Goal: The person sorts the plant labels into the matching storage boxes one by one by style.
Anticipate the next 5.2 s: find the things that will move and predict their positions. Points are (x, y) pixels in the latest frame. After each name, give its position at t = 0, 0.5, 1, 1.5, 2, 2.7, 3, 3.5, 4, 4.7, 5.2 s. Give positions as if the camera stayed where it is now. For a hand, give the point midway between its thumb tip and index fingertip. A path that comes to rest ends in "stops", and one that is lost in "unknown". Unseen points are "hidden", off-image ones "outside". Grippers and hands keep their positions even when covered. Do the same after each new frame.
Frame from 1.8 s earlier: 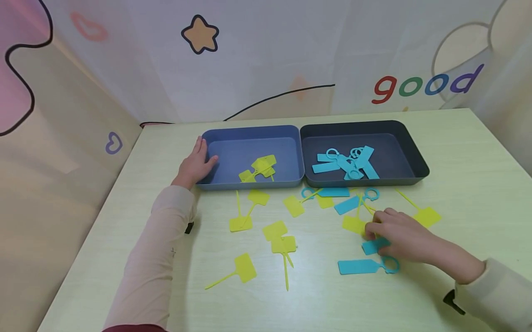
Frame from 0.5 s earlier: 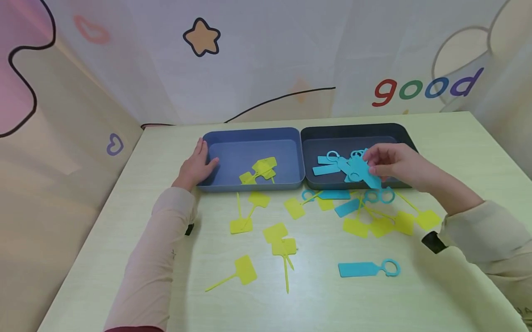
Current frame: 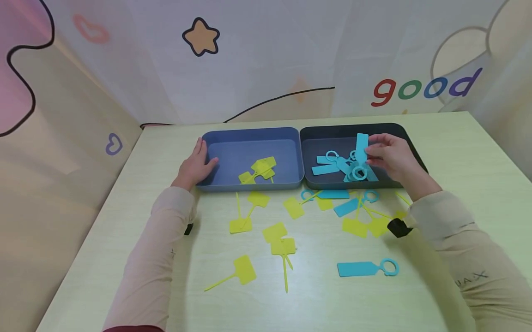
blue ring-top plant label: (362, 153) (353, 159) (351, 162) (348, 165) (347, 164) (347, 164) (347, 164) (347, 164) (347, 164) (347, 164) hidden
blue ring-top plant label: (365, 269) (365, 269) (365, 269) (365, 269) (365, 269) (365, 269) (354, 269) (352, 268) (351, 267) (355, 223) (346, 157)
right hand: (361, 145) (355, 153) (353, 156) (353, 155) (339, 173) (339, 244) (347, 258) (349, 263) (351, 259) (344, 213) (345, 146)

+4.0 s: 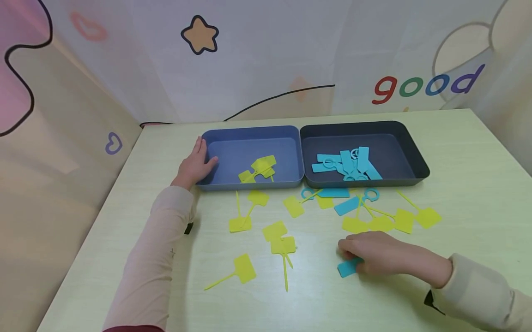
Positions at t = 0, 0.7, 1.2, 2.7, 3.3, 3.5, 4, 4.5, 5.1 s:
blue ring-top plant label: (351, 267) (355, 222) (346, 156) (343, 163) stops
right hand: (352, 258) (344, 212) (345, 145) (350, 154) (346, 148) (341, 159) (330, 203) (327, 210) (328, 210)

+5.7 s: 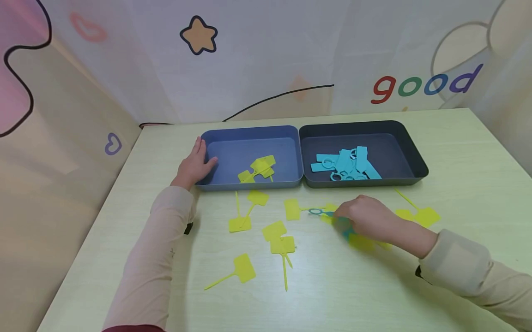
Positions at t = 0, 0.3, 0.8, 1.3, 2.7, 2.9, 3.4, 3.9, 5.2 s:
blue ring-top plant label: (332, 215) (338, 219) (344, 168) (359, 160) (358, 163) stops
blue ring-top plant label: (347, 232) (359, 231) (359, 231) (359, 231) (359, 231) (359, 231) (359, 231) (361, 231) (364, 222)
yellow T-shaped plant label: (361, 242) (360, 253) stops
right hand: (340, 214) (338, 211) (344, 164) (359, 154) (356, 154) (355, 166) (362, 203) (368, 208) (378, 200)

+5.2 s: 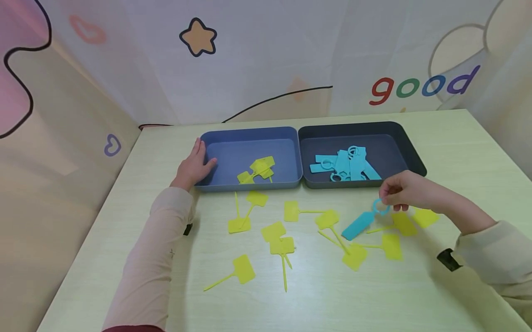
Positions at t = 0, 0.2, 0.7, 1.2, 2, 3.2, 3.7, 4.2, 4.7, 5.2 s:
blue ring-top plant label: (363, 222) (365, 216) (356, 178) (353, 152) (354, 161) stops
right hand: (377, 200) (380, 194) (378, 165) (372, 152) (372, 161) (343, 183) (326, 213) (325, 217) (332, 222) (333, 223)

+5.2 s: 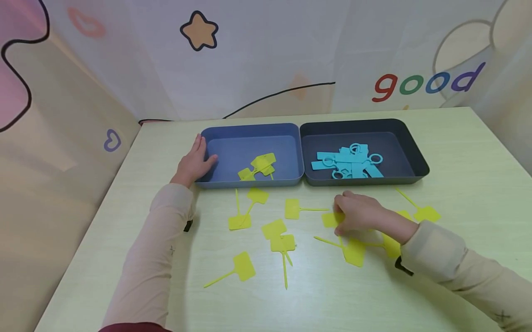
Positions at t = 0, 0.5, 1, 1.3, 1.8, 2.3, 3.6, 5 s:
yellow T-shaped plant label: (332, 219) (331, 219) (332, 217) (333, 216) (334, 216) (331, 215) (338, 216) (276, 141)
right hand: (335, 221) (333, 219) (334, 218) (334, 216) (332, 210) (331, 212) (336, 213) (286, 144)

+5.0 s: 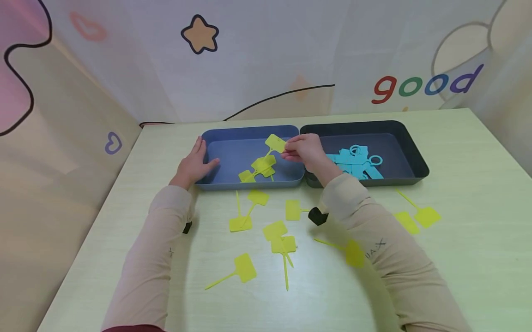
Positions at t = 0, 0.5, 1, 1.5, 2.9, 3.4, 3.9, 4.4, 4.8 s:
yellow T-shaped plant label: (276, 143) (265, 160) stops
yellow T-shaped plant label: (293, 210) (293, 210) (293, 210) (293, 210) (292, 211) (294, 210) (299, 217) (275, 180) (270, 148)
right hand: (286, 146) (275, 158) (277, 164) (275, 162) (293, 212) (294, 207) (298, 204) (281, 172) (279, 145)

